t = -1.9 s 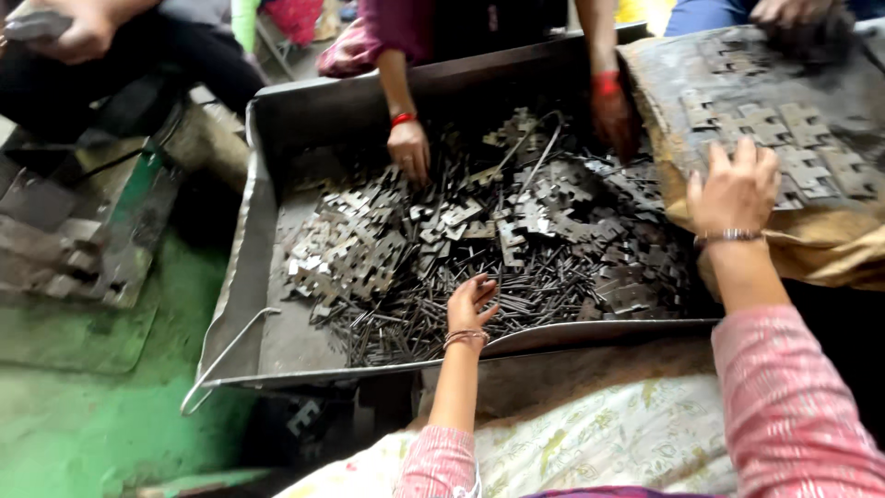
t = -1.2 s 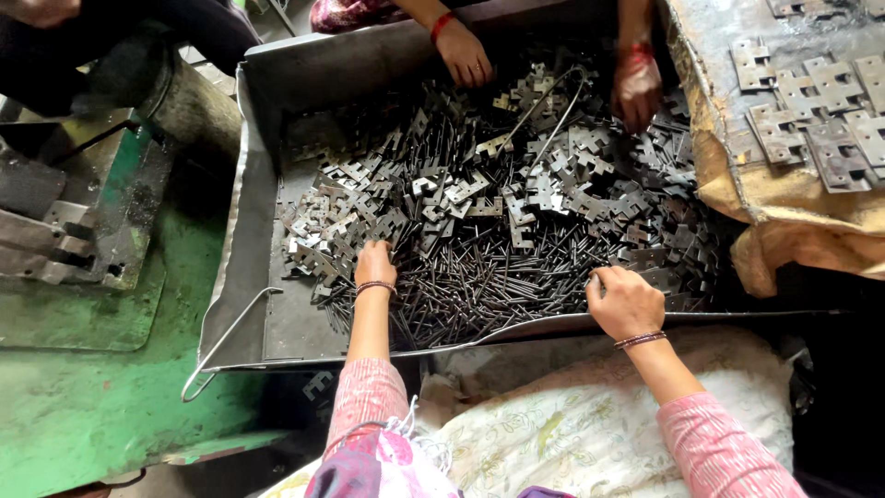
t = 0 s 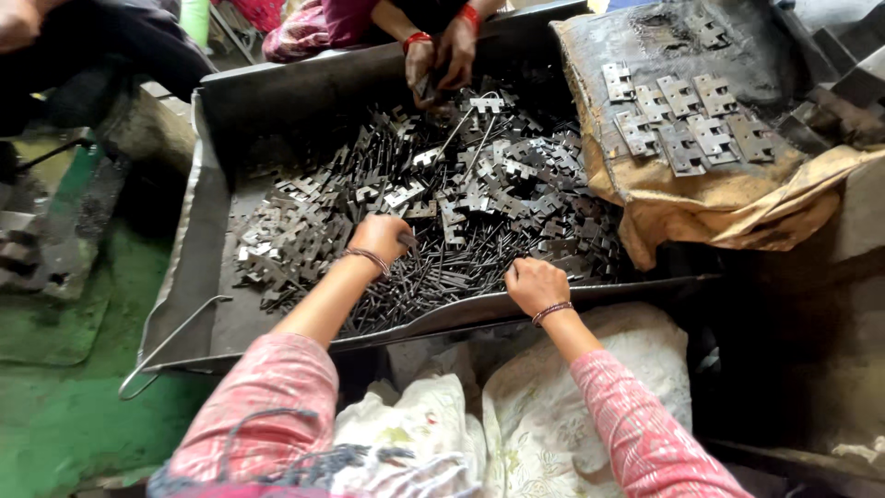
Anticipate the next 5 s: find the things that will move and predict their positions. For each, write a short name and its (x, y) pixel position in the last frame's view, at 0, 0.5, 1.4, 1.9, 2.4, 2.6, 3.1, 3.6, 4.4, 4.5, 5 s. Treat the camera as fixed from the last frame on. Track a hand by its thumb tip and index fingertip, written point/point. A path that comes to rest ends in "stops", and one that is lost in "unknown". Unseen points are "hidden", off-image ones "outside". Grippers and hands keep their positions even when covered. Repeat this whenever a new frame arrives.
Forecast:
notched metal hinge leaf: hidden hidden (446, 260) (443, 267) (427, 263) (420, 253) (428, 255) (440, 250) (550, 163) (563, 152) (633, 98)
notched metal hinge leaf: hidden hidden hidden (512, 216) (422, 253) (431, 254) (438, 259) (449, 258) (556, 170) (571, 158) (646, 96)
left hand: (406, 248)/(412, 231) (431, 269)/(447, 259) (456, 259)/(442, 247) (453, 266)/(445, 257) (427, 252)/(443, 259) (428, 255)/(442, 255) (435, 257)/(445, 252) (427, 252)/(445, 256) (448, 259)/(457, 258) (445, 259)/(451, 256) (377, 271)/(385, 266)
right hand: (510, 266)/(518, 273) (507, 260)/(513, 265) (555, 236)/(545, 225) (523, 223)/(524, 214) (445, 265)/(437, 250) (442, 272)/(436, 262) (446, 273)/(440, 249) (455, 269)/(449, 249) (622, 83)/(645, 79) (601, 95)/(615, 83) (512, 263)/(509, 255)

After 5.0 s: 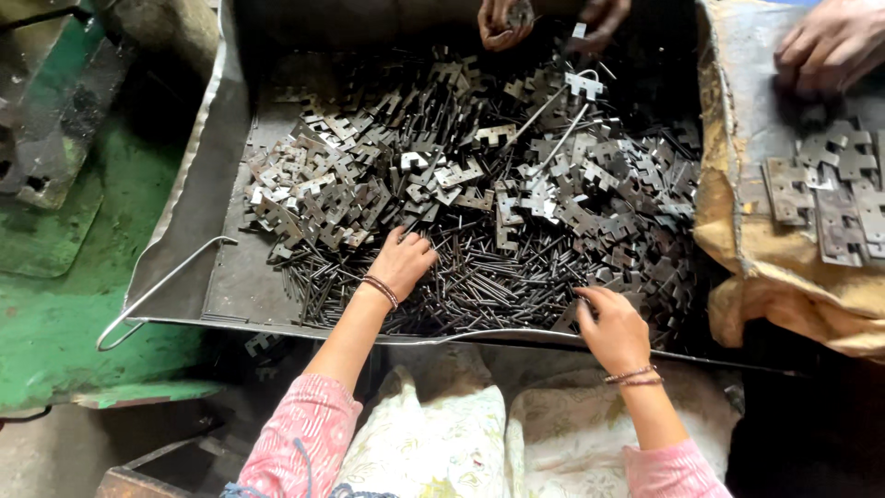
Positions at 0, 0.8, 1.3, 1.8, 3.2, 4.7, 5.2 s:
left hand: (415, 263)/(426, 258) (458, 269)/(467, 255) (457, 269)/(457, 263) (462, 270)/(451, 264) (473, 261)/(462, 258) (500, 264)/(502, 244) (495, 262)/(500, 247)
right hand: (582, 302)/(579, 288) (583, 300)/(581, 293) (586, 298)/(584, 294) (583, 298)/(582, 292) (582, 296)/(582, 292) (570, 288)/(570, 279) (635, 294)/(634, 277)

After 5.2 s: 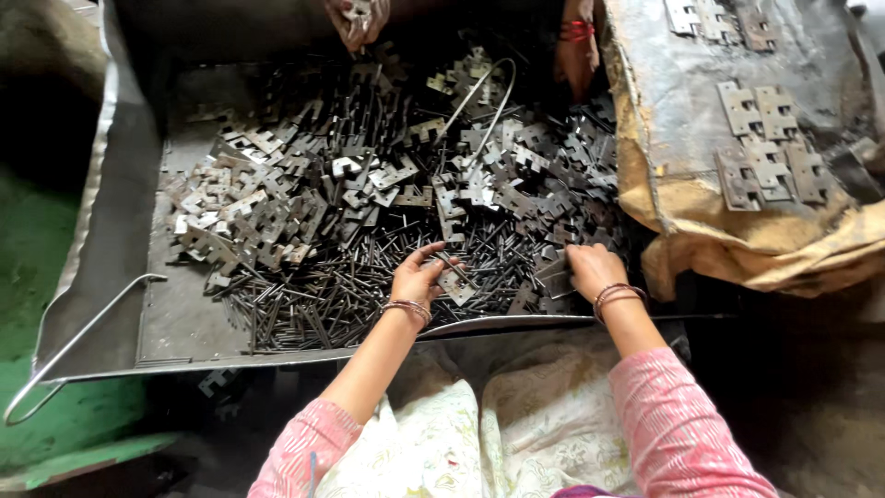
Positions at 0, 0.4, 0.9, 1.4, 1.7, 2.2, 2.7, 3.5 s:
notched metal hinge leaf: (455, 285) (455, 286) (436, 271) (444, 279) (443, 270) hidden hidden hidden
notched metal hinge leaf: hidden (542, 251) (442, 265) (456, 274) (452, 268) hidden hidden hidden
left hand: (440, 262)/(443, 246) (440, 262)/(443, 247) (429, 261)/(439, 246) (427, 265)/(438, 245) (432, 264)/(442, 242) (423, 248)/(445, 252) (386, 258)/(394, 252) (370, 237)/(374, 225)
right hand: (576, 275)/(572, 259) (553, 255)/(549, 241) (458, 292)/(447, 268) (460, 291)/(456, 265) (460, 293)/(452, 264) (678, 133)/(678, 110) (617, 180)/(611, 167) (531, 299)/(522, 281)

